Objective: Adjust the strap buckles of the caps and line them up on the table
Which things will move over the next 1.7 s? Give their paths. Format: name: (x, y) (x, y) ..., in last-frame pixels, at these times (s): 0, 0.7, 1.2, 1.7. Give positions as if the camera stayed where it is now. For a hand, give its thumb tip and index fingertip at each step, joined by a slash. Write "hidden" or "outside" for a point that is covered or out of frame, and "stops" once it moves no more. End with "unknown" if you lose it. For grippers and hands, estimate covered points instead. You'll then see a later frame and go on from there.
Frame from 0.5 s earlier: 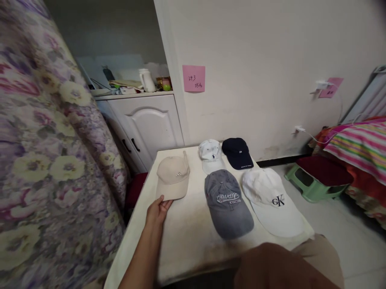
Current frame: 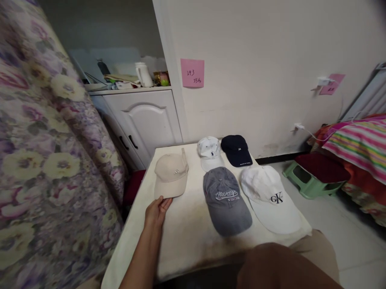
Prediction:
left hand: (164, 198)/(161, 196) (173, 215)/(172, 211) (205, 222)/(202, 219) (209, 228)/(208, 223)

